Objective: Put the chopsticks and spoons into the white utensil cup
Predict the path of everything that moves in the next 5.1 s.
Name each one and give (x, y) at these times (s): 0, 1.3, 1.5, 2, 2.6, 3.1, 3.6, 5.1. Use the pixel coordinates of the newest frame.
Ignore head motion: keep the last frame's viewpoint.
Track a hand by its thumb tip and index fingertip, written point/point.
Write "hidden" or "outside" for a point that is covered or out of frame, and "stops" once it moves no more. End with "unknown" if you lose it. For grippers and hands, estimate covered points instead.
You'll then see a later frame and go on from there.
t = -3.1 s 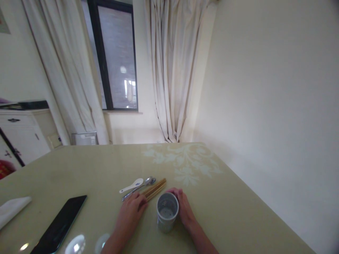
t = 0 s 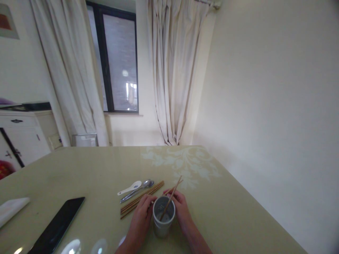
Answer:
wooden chopstick: hidden (158, 193) (167, 193) (198, 180) (189, 191) (174, 195) (175, 194) hidden
left hand: (155, 203)/(160, 201) (146, 201)/(148, 204) (154, 204)/(157, 206) (138, 199)/(141, 197) (140, 201)/(139, 205) (144, 203)/(147, 204) (144, 203)/(147, 205) (141, 201)/(143, 204)
right hand: (166, 193)/(164, 193) (182, 186)/(177, 194) (170, 189)/(168, 195) (198, 180)/(201, 178) (197, 184)/(194, 178) (171, 194)/(174, 197) (167, 195)/(167, 205) (194, 186)/(191, 185)

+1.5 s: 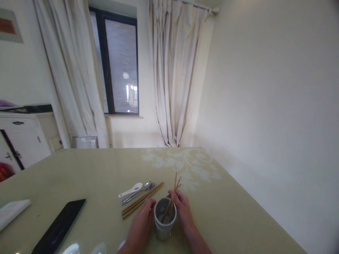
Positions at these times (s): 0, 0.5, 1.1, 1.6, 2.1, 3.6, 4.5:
wooden chopstick: (168, 195) (199, 182) (191, 193) (175, 197) (176, 196) hidden hidden
wooden chopstick: hidden hidden hidden hidden hidden (189, 191) (178, 198)
wooden chopstick: hidden hidden hidden hidden hidden (154, 196) (171, 193)
left hand: (155, 206)/(158, 209) (139, 201)/(142, 200) (140, 204)/(140, 208) (145, 206)/(147, 207) (145, 206)/(148, 207) (142, 203)/(144, 206) (154, 205)/(159, 203)
right hand: (171, 191)/(169, 197) (199, 182)/(202, 180) (198, 186)/(195, 180) (172, 196)/(175, 200) (169, 197)/(168, 208) (195, 188)/(192, 187) (175, 189)/(172, 194)

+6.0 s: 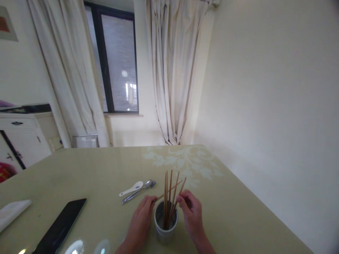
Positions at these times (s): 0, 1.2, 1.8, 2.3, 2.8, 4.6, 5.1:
metal spoon: (140, 192) (143, 189) (148, 194) (160, 199) (207, 195) (179, 200) (179, 200)
metal spoon: (138, 191) (138, 191) (138, 191) (138, 191) (138, 191) (147, 192) (186, 187)
wooden chopstick: (166, 193) (211, 191) (181, 208) (181, 207) (181, 207) hidden hidden
left hand: (154, 203)/(159, 201) (130, 200)/(135, 193) (137, 199)/(140, 201) (154, 200)/(155, 205) (155, 204)/(163, 197) (140, 199)/(142, 201) (145, 197)/(148, 194)
right hand: (177, 195)/(178, 202) (222, 186)/(216, 185) (197, 190)/(187, 199) (171, 192)/(170, 195) (214, 183)/(211, 187) (181, 188)/(174, 196) (191, 182)/(187, 185)

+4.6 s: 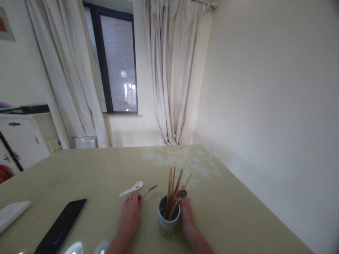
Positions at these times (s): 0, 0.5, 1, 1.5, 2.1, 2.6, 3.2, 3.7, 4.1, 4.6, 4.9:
white utensil cup: (169, 217) (169, 217) (169, 217) (169, 217) (169, 217) (168, 219) (168, 220) (168, 220) (166, 213) (165, 199) (180, 194)
white ceramic spoon: (132, 188) (132, 188) (136, 192) (141, 189) (184, 204) (170, 209) (167, 211) (169, 210) (167, 203) (164, 192) (179, 186)
metal spoon: (179, 200) (179, 200) (179, 200) (179, 200) (179, 200) (176, 193) (174, 192) (176, 190) (175, 187) (173, 177) (189, 175)
metal spoon: (147, 192) (185, 186) (186, 198) (161, 213) (161, 213) (161, 204) (159, 203) (160, 205) (158, 198) (158, 186) (175, 179)
bundle of wooden chopsticks: (173, 194) (173, 194) (173, 194) (173, 194) (173, 194) (169, 188) (168, 187) (167, 187) (166, 182) (167, 175) (184, 171)
left hand: (140, 199)/(142, 201) (145, 197)/(148, 194) (132, 197)/(133, 195) (139, 193)/(139, 191) (159, 230)/(157, 200) (161, 204)/(158, 199) (163, 202)/(164, 195) (168, 219)/(169, 199) (169, 219)/(165, 197) (161, 214)/(161, 192) (158, 209)/(160, 196)
right hand: (181, 187)/(173, 195) (190, 181)/(187, 184) (197, 188)/(193, 188) (182, 201)/(180, 196) (201, 204)/(195, 199) (176, 210)/(170, 199) (179, 190)/(176, 187) (179, 189)/(177, 188) (176, 189)/(172, 193) (160, 202)/(167, 185) unknown

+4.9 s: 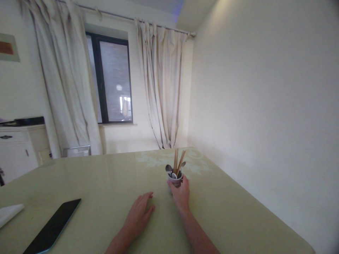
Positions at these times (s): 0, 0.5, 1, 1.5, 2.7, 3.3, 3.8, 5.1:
white utensil cup: (172, 188) (193, 180) (193, 178) (193, 178) (193, 178) (182, 181) (147, 212) (146, 213)
white ceramic spoon: (171, 181) (190, 171) (191, 170) (191, 170) (191, 170) (180, 173) (146, 204) (145, 203)
metal spoon: (180, 170) (201, 166) (203, 168) (203, 168) (203, 168) (191, 167) (151, 184) (152, 186)
metal spoon: (167, 175) (188, 165) (189, 163) (189, 163) (189, 163) (177, 167) (138, 200) hidden
bundle of wooden chopsticks: (175, 167) (198, 162) (201, 163) (201, 163) (201, 163) (187, 163) (146, 183) (143, 186)
left hand: (152, 205)/(153, 194) (152, 205)/(154, 196) (155, 214)/(165, 204) (159, 212)/(167, 204) (152, 204)/(148, 221) (149, 196)/(142, 215) (134, 182)/(143, 178) (151, 191)/(153, 189)

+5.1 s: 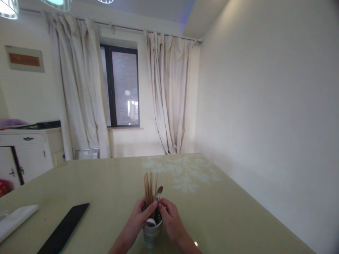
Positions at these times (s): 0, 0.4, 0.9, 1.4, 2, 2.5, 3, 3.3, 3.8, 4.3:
bundle of wooden chopsticks: (150, 195) (150, 194) (152, 196) (150, 195) (123, 192) (119, 190) (137, 192) (142, 198) (141, 202) (149, 202)
left hand: (157, 201)/(159, 198) (159, 202)/(159, 200) (159, 201)/(161, 204) (155, 198)/(158, 203) (125, 187)/(129, 190) (131, 185)/(125, 202) (141, 193)/(139, 205) (140, 202)/(137, 207) (140, 205)/(138, 205) (145, 207)/(146, 208)
right hand: (157, 201)/(152, 207) (157, 201)/(152, 207) (158, 200)/(153, 208) (159, 200)/(154, 208) (157, 200)/(152, 207) (157, 201)/(155, 211) (159, 200)/(154, 209) (159, 200)/(155, 209) (158, 200)/(154, 202) (160, 198)/(160, 204)

